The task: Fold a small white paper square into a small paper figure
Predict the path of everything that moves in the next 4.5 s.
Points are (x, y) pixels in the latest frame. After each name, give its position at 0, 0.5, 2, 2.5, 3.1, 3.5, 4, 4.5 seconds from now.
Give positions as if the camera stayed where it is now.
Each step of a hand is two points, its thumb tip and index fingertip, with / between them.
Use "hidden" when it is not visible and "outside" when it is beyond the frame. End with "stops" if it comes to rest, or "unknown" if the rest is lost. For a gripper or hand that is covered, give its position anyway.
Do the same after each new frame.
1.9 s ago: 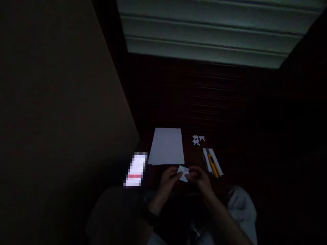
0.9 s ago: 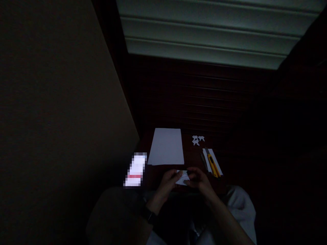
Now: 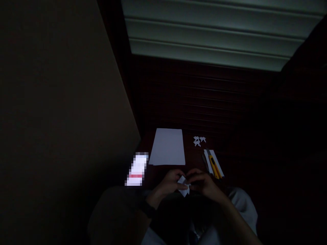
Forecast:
small folded white paper: (184, 186) (186, 186) (185, 170) (186, 168) (186, 168) (185, 169) (186, 169) (184, 171)
left hand: (188, 189)/(186, 178) (189, 188)/(188, 176) (186, 171)/(185, 162) (187, 167)/(185, 161) (188, 167)/(186, 161) (187, 168)/(185, 161) (187, 169)/(186, 162) (189, 174)/(188, 166)
right hand: (190, 188)/(187, 184) (192, 186)/(190, 186) (191, 172)/(189, 171) (193, 165)/(191, 166) (193, 165)/(192, 167) (191, 165)/(191, 167) (192, 165)/(192, 168) (189, 168)/(190, 171)

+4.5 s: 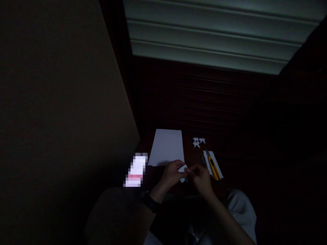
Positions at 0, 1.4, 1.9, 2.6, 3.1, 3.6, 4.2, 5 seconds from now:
left hand: (188, 175)/(187, 167) (187, 171)/(184, 163) (185, 169)/(184, 168) (182, 167)/(182, 165) (187, 174)/(186, 166) (185, 176)/(184, 167) (186, 174)/(184, 164) (188, 176)/(186, 169)
right hand: (188, 169)/(189, 172) (187, 167)/(190, 165) (188, 168)/(190, 162) (188, 170)/(188, 159) (189, 168)/(189, 165) (189, 174)/(187, 171) stops

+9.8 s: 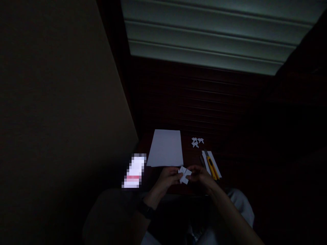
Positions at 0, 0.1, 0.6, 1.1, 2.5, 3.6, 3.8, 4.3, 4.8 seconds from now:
left hand: (183, 173)/(184, 172) (185, 174)/(185, 173) (184, 172)/(184, 174) (184, 171)/(183, 174) (188, 176)/(186, 171) (188, 177)/(186, 170) (188, 178)/(185, 171) (188, 175)/(186, 171) (187, 174)/(184, 169)
right hand: (188, 177)/(188, 170) (188, 178)/(188, 171) (186, 177)/(188, 172) (185, 180)/(186, 169) (189, 176)/(188, 174) (190, 172)/(190, 174) (191, 173)/(190, 175) (190, 172)/(192, 175) (192, 169)/(192, 168)

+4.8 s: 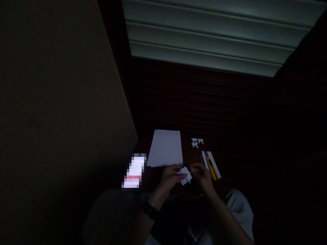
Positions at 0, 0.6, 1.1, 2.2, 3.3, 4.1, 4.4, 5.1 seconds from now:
small folded white paper: (185, 176) (186, 172) (187, 174) (186, 179) (186, 171) stops
left hand: (187, 175)/(184, 170) (188, 177)/(185, 169) (190, 178)/(187, 170) (186, 187)/(186, 179) (185, 179)/(185, 175) (186, 180)/(186, 177) (186, 179)/(185, 177) (185, 176)/(181, 174)
right hand: (192, 169)/(192, 168) (193, 170)/(197, 166) (191, 172)/(195, 166) (189, 178)/(189, 169) (192, 177)/(191, 173) (190, 180)/(189, 176) (190, 178)/(189, 178) (189, 174)/(193, 172)

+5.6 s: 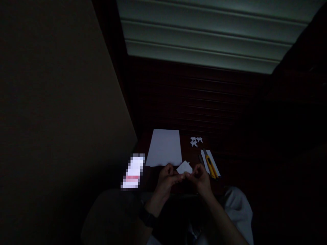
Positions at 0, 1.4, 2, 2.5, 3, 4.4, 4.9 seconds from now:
small folded white paper: (184, 168) (185, 170) (183, 175) (185, 176) (184, 176) (187, 174) (188, 176)
left hand: (183, 175)/(173, 175) (183, 173)/(183, 172) (180, 172)/(178, 167) (182, 171)/(181, 171) (182, 173)/(183, 172) (184, 172)/(185, 170) (186, 174)/(186, 172)
right hand: (188, 173)/(196, 172) (187, 176)/(195, 174) (193, 176)/(191, 167) (188, 183)/(186, 179) (186, 185)/(185, 180) (192, 182)/(190, 174) (193, 180)/(191, 175)

